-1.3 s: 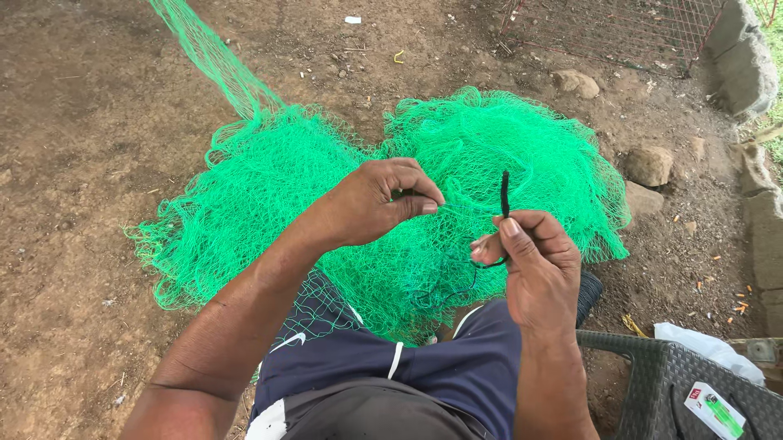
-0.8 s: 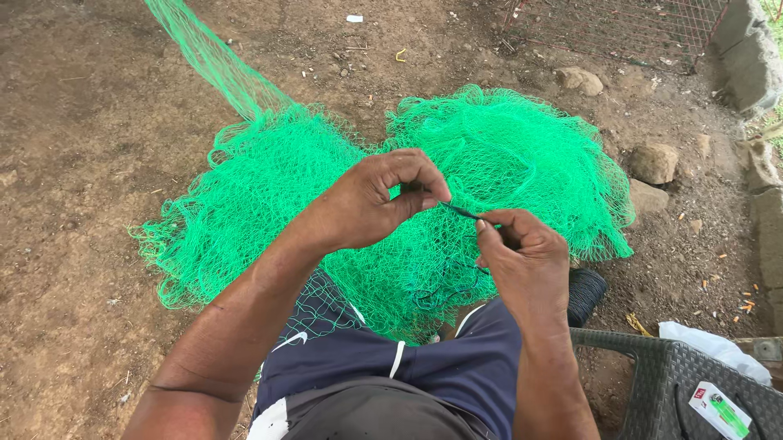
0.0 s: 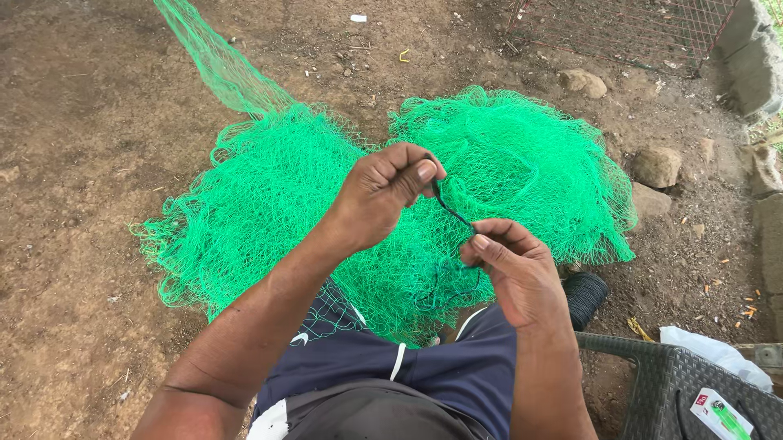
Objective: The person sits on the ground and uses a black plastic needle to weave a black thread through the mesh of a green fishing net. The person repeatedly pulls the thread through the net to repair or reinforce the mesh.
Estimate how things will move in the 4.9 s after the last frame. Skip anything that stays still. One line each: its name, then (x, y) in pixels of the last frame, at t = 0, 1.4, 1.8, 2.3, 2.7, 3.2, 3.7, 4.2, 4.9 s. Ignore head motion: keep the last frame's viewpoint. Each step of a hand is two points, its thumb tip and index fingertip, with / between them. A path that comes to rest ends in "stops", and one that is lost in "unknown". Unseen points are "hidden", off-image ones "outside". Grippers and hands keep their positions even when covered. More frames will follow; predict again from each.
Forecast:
black cord with stiff needle tip: (443, 202) (458, 226) (469, 220) (447, 198) (478, 208) (501, 202) (465, 220) (442, 201) (510, 204)
left hand: (430, 170)/(438, 177) (443, 205)/(450, 199) (454, 232)/(463, 217) (442, 181)/(443, 183) (453, 199)/(457, 194) (449, 190)/(447, 186) (459, 206)/(465, 200) (436, 166)/(444, 169) (447, 198)/(455, 190)
right hand: (481, 238)/(477, 223) (472, 236)/(467, 228) (478, 227)/(471, 221) (487, 232)/(486, 213) (478, 221)/(473, 210) (503, 215)/(495, 211) (478, 235)/(473, 223) (486, 234)/(480, 220) (508, 221)/(497, 214)

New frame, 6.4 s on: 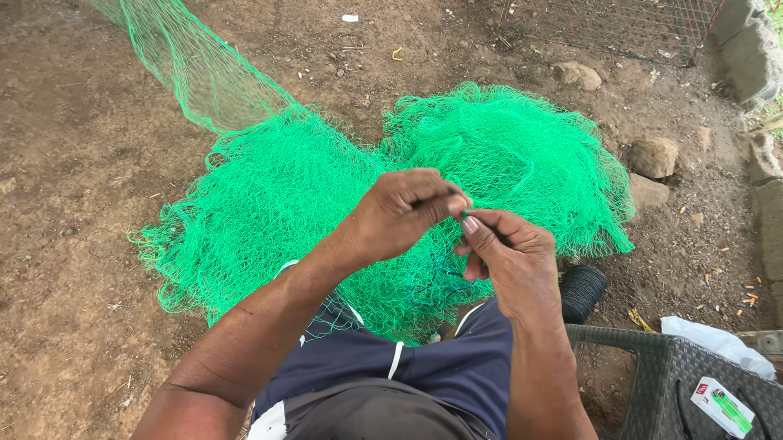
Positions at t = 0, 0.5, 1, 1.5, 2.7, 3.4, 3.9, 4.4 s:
black cord with stiff needle tip: (465, 214) (451, 192) (461, 196) (508, 191) (428, 178) (460, 240) (509, 243) (504, 228)
green fishing net: (379, 205) (377, 205) (376, 206) (378, 206) (379, 208) (402, 208) (390, 219) (354, 232)
left hand: (459, 205)/(461, 204) (448, 176)/(453, 184) (458, 184)/(465, 188) (440, 200)/(439, 196) (427, 155)/(439, 171) (462, 229)/(469, 244) (457, 248)/(457, 238) (455, 238)/(438, 227)
right hand: (472, 225)/(464, 218) (461, 221)/(459, 199) (464, 213)/(462, 197) (509, 211)/(500, 203) (490, 233)/(482, 217) (467, 263)/(466, 247) (515, 261)/(510, 254) (514, 240)/(512, 233)

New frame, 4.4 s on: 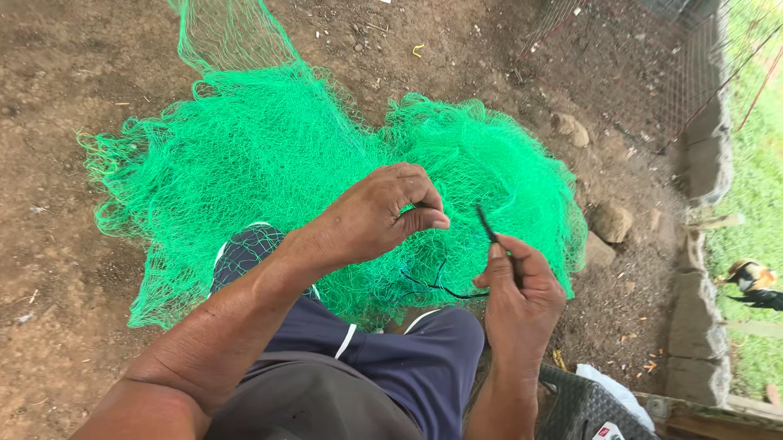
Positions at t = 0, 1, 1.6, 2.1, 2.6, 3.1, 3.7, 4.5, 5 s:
black cord with stiff needle tip: (491, 232) (458, 216) (471, 214) (541, 223) (505, 214) (482, 217) (484, 205) (556, 216) (489, 219)
green fishing net: (349, 196) (338, 195) (356, 192) (355, 189) (358, 182) (352, 187) stops
left hand: (447, 228)/(433, 214) (451, 186)/(461, 192) (482, 207)/(483, 224) (463, 202)/(468, 199) (476, 209)/(481, 203) (484, 197)/(493, 191) (490, 182)/(490, 184) (469, 190)/(469, 187) (494, 195)/(491, 188)
right hand: (497, 246)/(497, 240) (465, 237)/(463, 223) (465, 236)/(467, 215) (538, 240)/(523, 232) (511, 227)/(508, 222) (493, 232)/(488, 224) (514, 236)/(506, 223) (546, 235)/(539, 223) (500, 233)/(496, 221)

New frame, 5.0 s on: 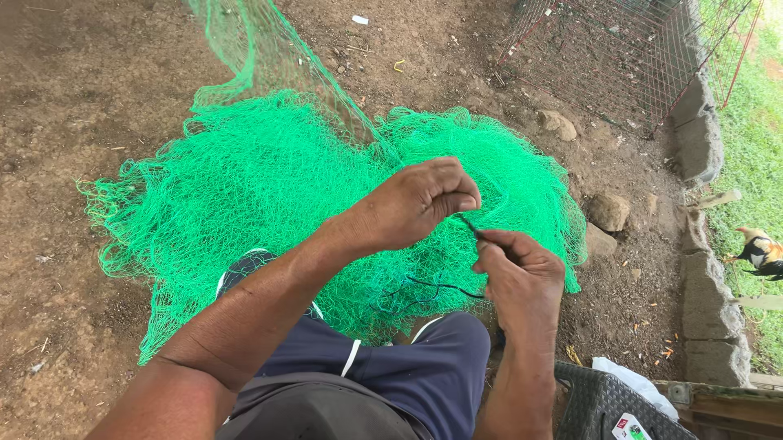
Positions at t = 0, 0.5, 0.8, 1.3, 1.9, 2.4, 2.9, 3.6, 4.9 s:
black cord with stiff needle tip: (475, 231) (482, 227) (459, 199) (476, 221) (525, 227) (502, 221) (457, 222) (419, 197) (488, 224)
green fishing net: (345, 210) (349, 209) (346, 210) (352, 212) (349, 210) (349, 210) (345, 206) (380, 209) (412, 207)
left hand: (475, 207)/(472, 201) (473, 230)/(491, 222) (465, 176)/(473, 185) (483, 211)/(489, 218) (449, 195)/(450, 191) (461, 205)/(461, 199) (449, 210)/(459, 205) (420, 173)/(427, 183) (399, 165)/(388, 168)
right hand: (486, 243)/(482, 233) (491, 237)/(485, 230) (485, 249)/(480, 238) (474, 237)/(474, 223) (520, 245)/(512, 239) (501, 236)/(499, 230) (464, 237)/(463, 226) (453, 247)/(448, 233) (493, 237)/(487, 230)

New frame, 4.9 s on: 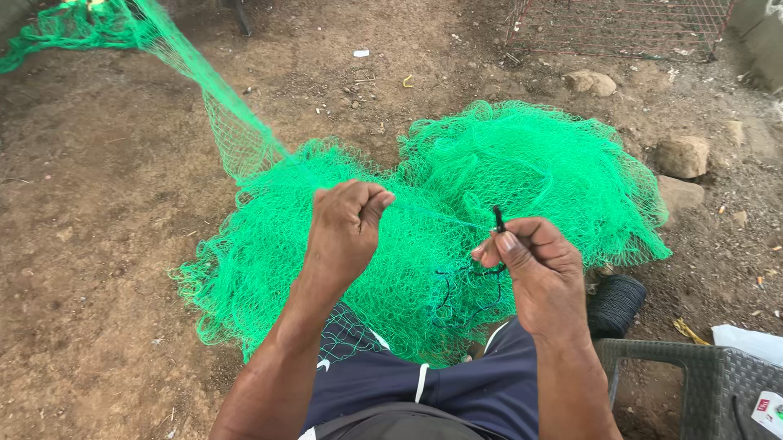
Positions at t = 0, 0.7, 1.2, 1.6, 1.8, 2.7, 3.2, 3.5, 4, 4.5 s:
black cord with stiff needle tip: (499, 226) (476, 227) (532, 237) (677, 254) (692, 263) (517, 246) (513, 255) (506, 249) (494, 238) (566, 245)
green fishing net: (416, 230) (412, 237) (407, 247) (405, 252) (403, 251) (409, 244) stops
left hand: (391, 193)/(384, 198) (407, 216)/(399, 218) (455, 249)/(453, 229) (539, 278)/(546, 266) (563, 294)/(564, 279) (498, 224)/(497, 218) (491, 233)/(500, 226) (496, 249)/(509, 240) (490, 220)/(501, 219) (497, 228)/(495, 215)
right hand: (507, 238)/(500, 232) (482, 240)/(475, 236) (539, 254)/(532, 248) (680, 282)/(679, 270) (692, 284)/(688, 276) (523, 260)/(521, 251) (525, 264)/(518, 258) (520, 254)/(512, 252) (529, 256)/(529, 233) (562, 260)/(566, 247)

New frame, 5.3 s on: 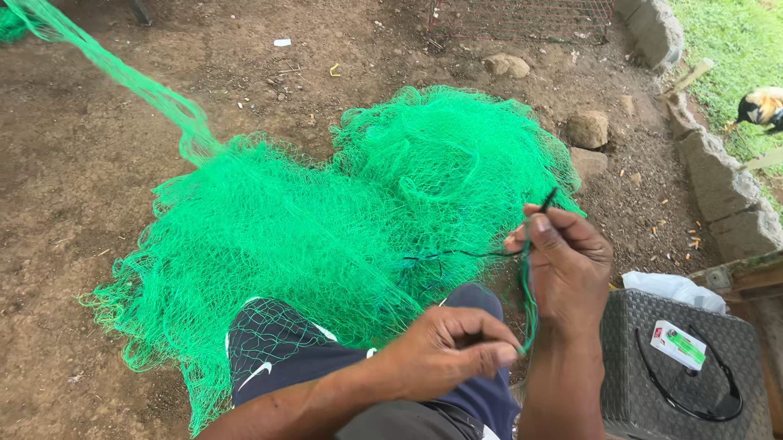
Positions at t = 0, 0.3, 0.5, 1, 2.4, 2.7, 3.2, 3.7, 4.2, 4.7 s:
black cord with stiff needle tip: (544, 207) (510, 215) (469, 220) (432, 226) (393, 313) (391, 316) (410, 303) (416, 301) (438, 275) (474, 267)
green fishing net: (343, 226) (344, 219) (342, 224) (307, 235) (299, 301) (300, 306) (300, 312) (320, 289) stops
left hand: (506, 356)/(513, 354) (388, 241)/(385, 236) (336, 239)/(341, 231) (359, 298)/(368, 274) (361, 301)/(385, 294) (364, 296)/(389, 308) (364, 304)/(405, 295) (404, 294)/(414, 285) (405, 284)/(417, 268) (387, 288)/(394, 276)
right hand: (540, 220)/(543, 210) (512, 230)/(513, 217) (466, 233)/(460, 220) (429, 241)/(423, 228) (401, 321)/(399, 308) (402, 327)/(399, 313) (427, 314)/(422, 300) (425, 313)/(423, 291) (445, 291)/(448, 280) (477, 280)/(474, 269)

